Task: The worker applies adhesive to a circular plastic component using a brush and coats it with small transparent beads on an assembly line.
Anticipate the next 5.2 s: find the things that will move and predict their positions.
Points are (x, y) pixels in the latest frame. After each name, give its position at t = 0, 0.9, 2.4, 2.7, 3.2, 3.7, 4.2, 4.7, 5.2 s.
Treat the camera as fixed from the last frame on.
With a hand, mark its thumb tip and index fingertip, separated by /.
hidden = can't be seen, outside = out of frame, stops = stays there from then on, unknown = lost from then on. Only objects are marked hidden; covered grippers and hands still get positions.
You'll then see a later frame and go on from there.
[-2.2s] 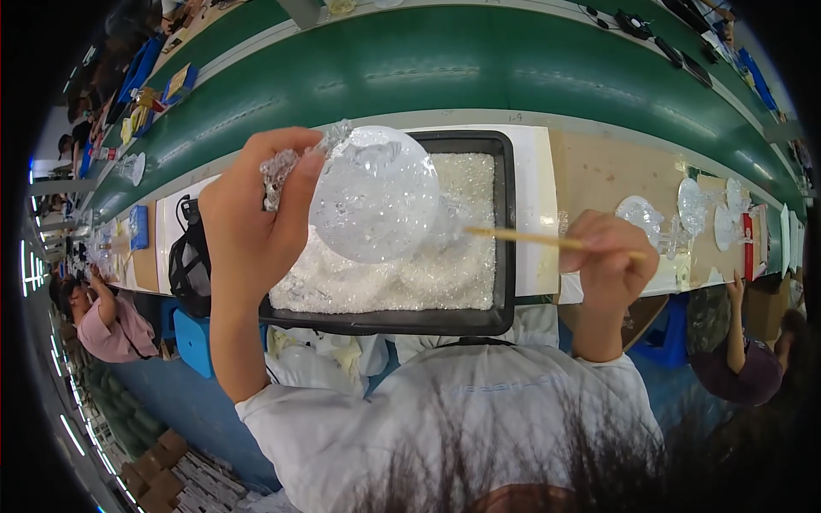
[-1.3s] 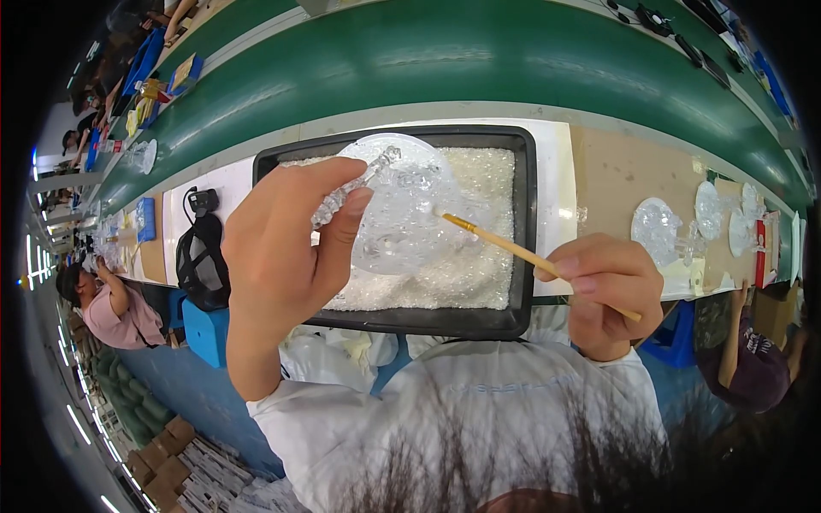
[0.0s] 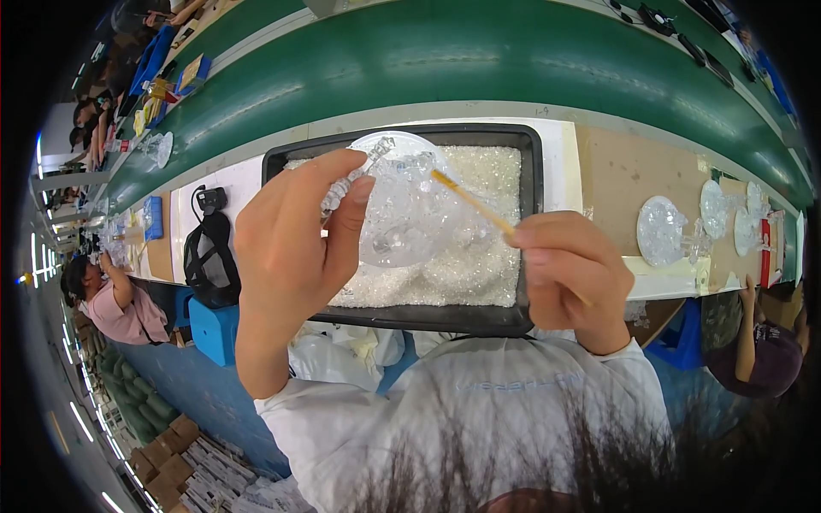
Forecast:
wooden-handled brush: (494, 219) (427, 249) (597, 259) (599, 269) (581, 277) (564, 284) (548, 290) (557, 294) (550, 290)
clear plastic ornament with round base: (389, 199) (428, 208) (467, 41) (480, 42) (574, 61) stops
clear plastic ornament with round base: (464, 221) (464, 221) (464, 221) (464, 221) (464, 221) (498, 220) (487, 217) (410, 217) (404, 210)
left hand: (361, 179)/(355, 159) (358, 189)/(353, 171) outside (456, 10)/outside (475, 210)/(471, 173) (449, 211)/(460, 206) (438, 207)/(441, 199) (347, 239)/(354, 222) (348, 237)/(347, 221)
right hand: (530, 262)/(528, 256) (486, 273)/(465, 270) (630, 284)/(629, 276) (618, 283)/(618, 278) (524, 290)/(517, 284) (538, 286)/(529, 279) (545, 289)/(539, 284) (554, 292)/(551, 288) (556, 289)/(553, 284)

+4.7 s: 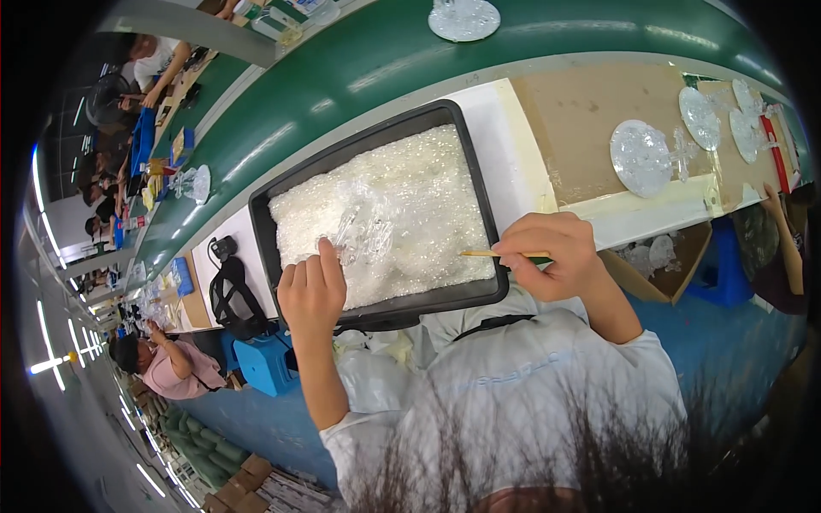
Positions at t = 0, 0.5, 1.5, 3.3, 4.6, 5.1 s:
wooden-handled brush: (513, 254) (501, 251) (509, 246) (524, 246) (590, 224) (552, 156)
clear plastic ornament with round base: (368, 221) (364, 215) (352, 211) (351, 207) (319, 232) (347, 223)
left hand: (321, 255)/(320, 239) (324, 252)/(316, 240) (321, 259)/(314, 248) (336, 263)/(342, 283) (308, 291)/(302, 291) (331, 273)/(339, 310)
right hand: (512, 252)/(502, 249) (510, 248)/(500, 245) (521, 244)/(511, 239) (539, 240)/(531, 237) (644, 224)/(630, 208) (553, 163)/(545, 157)

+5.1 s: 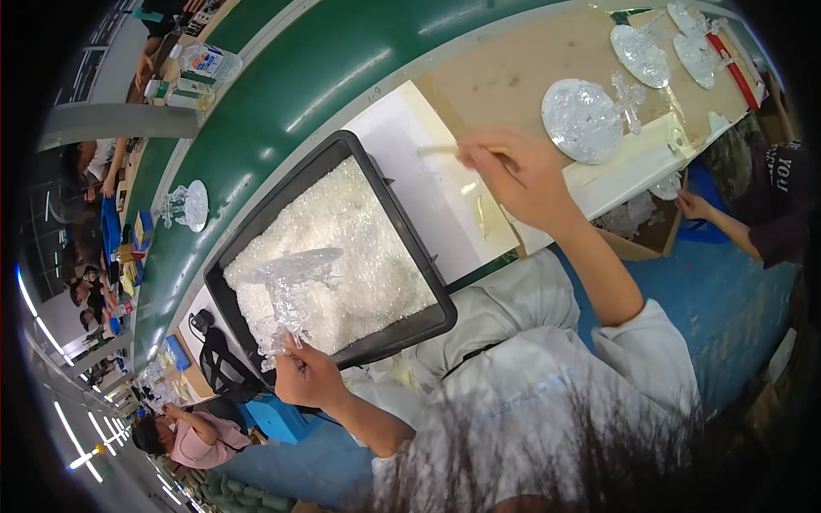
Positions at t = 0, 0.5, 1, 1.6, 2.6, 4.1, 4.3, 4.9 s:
wooden-handled brush: (475, 150) (458, 141) (466, 139) (477, 111) (468, 95) (318, 168) (318, 161) (335, 116)
clear plastic ornament with round base: (291, 276) (297, 270) (296, 275) (306, 264) (299, 261) (268, 258) (275, 253) (279, 260)
left hand: (285, 330)/(304, 362) (290, 330)/(297, 338) (292, 334)/(293, 334) (298, 323)/(299, 325) (286, 317)/(287, 319) (279, 317)/(279, 318) (282, 320)/(297, 325) (277, 319)/(292, 308)
right hand: (478, 158)/(467, 153) (490, 139)/(479, 137) (499, 134)/(503, 129) (514, 120)/(508, 113) (505, 113)/(510, 109) (359, 180)/(363, 196) (364, 206)/(365, 212) (373, 192)/(377, 206)

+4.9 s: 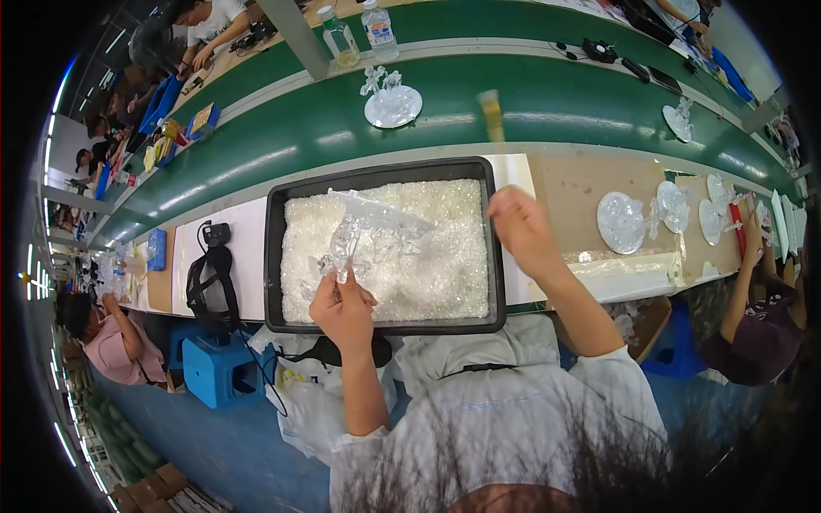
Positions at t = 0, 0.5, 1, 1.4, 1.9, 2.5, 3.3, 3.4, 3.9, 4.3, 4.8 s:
wooden-handled brush: (498, 147) (443, 229) (477, 156) (434, 179) (420, 174) (414, 168) (447, 212) (448, 207) (470, 143) (497, 45) (499, 59)
clear plastic ornament with round base: (377, 218) (394, 218) (384, 219) (387, 230) (390, 223) (409, 219) (378, 211) (383, 210) (371, 204) (361, 192) (319, 206)
clear plastic ornament with round base: (393, 104) (393, 104) (393, 104) (393, 104) (393, 104) (393, 104) (393, 104) (393, 104) (393, 104) (511, 95) (506, 80)
left hand: (344, 264)/(357, 264) (360, 255)/(374, 269) (365, 256)/(375, 258) (369, 264)/(379, 269) (373, 265)/(386, 282) (386, 265)/(381, 293) (354, 266)/(340, 273) (350, 266)/(336, 273) (332, 267)/(322, 252) (322, 244)/(313, 231) (287, 242)/(278, 232)
right hand: (492, 210)/(486, 221) (465, 254)/(470, 256) (467, 212)/(462, 215) (450, 185)/(448, 186) (440, 178)/(437, 178) (436, 157)/(434, 159) (509, 174)/(505, 189) (501, 185)/(501, 199) (473, 208)/(476, 211) (517, 70)/(526, 64) (525, 53)/(525, 46)

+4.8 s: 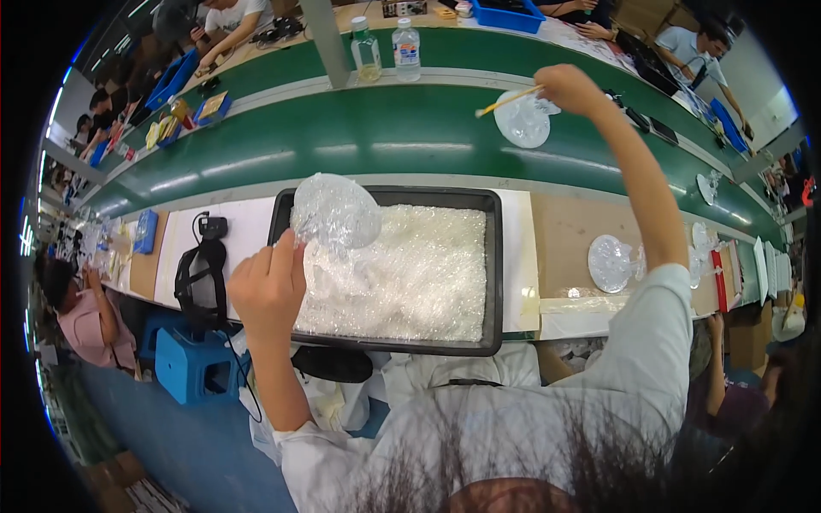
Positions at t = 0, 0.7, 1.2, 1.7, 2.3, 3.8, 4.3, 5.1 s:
wooden-handled brush: (517, 97) (424, 258) (401, 191) (401, 227) (478, 216) (473, 324) (477, 317) (487, 321)
clear plastic ornament with round base: (335, 215) (320, 187) (318, 171) (330, 181) (340, 186) (342, 194) (354, 195) (360, 199)
clear plastic ornament with round base: (522, 119) (442, 282) (447, 266) stops
left hand: (296, 246)/(291, 235) (293, 185)/(279, 180) (300, 172)/(289, 169) (313, 183)/(302, 182) (321, 189)/(311, 185) (312, 195)/(303, 188) (319, 194)/(312, 189) (324, 200)/(317, 192)
right hand: (542, 95)/(543, 89) (462, 260)/(476, 247) (429, 186)/(430, 185) (427, 210)/(415, 212) (484, 249)/(494, 237) (488, 331)/(513, 326) (487, 322)/(513, 322) (503, 316)/(523, 318)

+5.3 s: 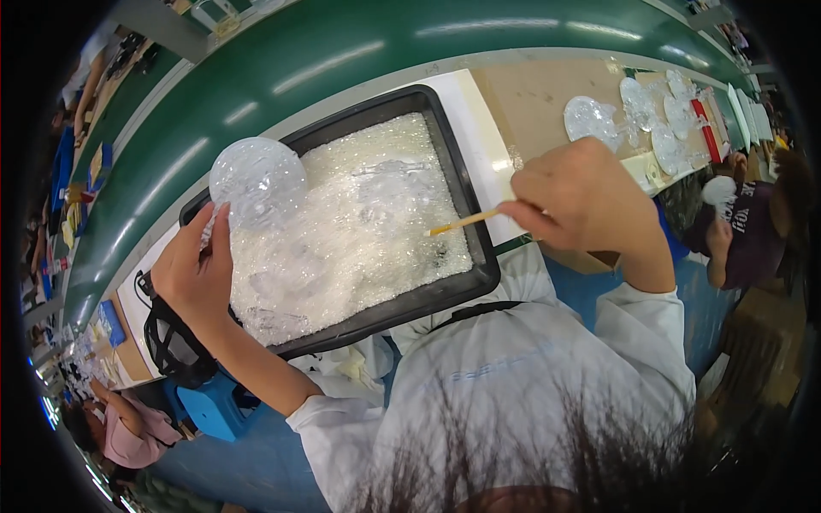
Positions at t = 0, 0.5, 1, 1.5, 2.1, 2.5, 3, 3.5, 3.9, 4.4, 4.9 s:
wooden-handled brush: (481, 217) (391, 227) (414, 236) (377, 237) (382, 238) (366, 198) (341, 212) (404, 259) (470, 232) (461, 261) (469, 286)
clear plastic ornament with round base: (257, 185) (226, 193) (226, 197) (228, 195) (217, 202) (215, 209) (214, 207) (221, 207) (235, 192) (243, 194) (258, 190)
clear plastic ornament with round base: (394, 196) (394, 196) (383, 201) (405, 201) (411, 231) stops
left hand: (221, 207)/(208, 206) (200, 215)/(186, 217) (204, 214)/(191, 215) (207, 213)/(194, 216) (201, 215)/(187, 215) (201, 214)/(188, 216) (205, 216)/(192, 221) (204, 218)/(189, 222) (195, 221)/(185, 222) (201, 222)/(191, 220) (213, 222)/(204, 217)
right hand: (506, 209)/(540, 200) (417, 179)/(419, 160) (430, 185)/(424, 175) (422, 268)/(422, 224) (417, 265)/(435, 243) (389, 185)/(413, 168) (355, 187)/(367, 166) (425, 233)/(447, 204) (517, 222)/(535, 209) (515, 278)/(518, 266) (505, 292)/(518, 284)

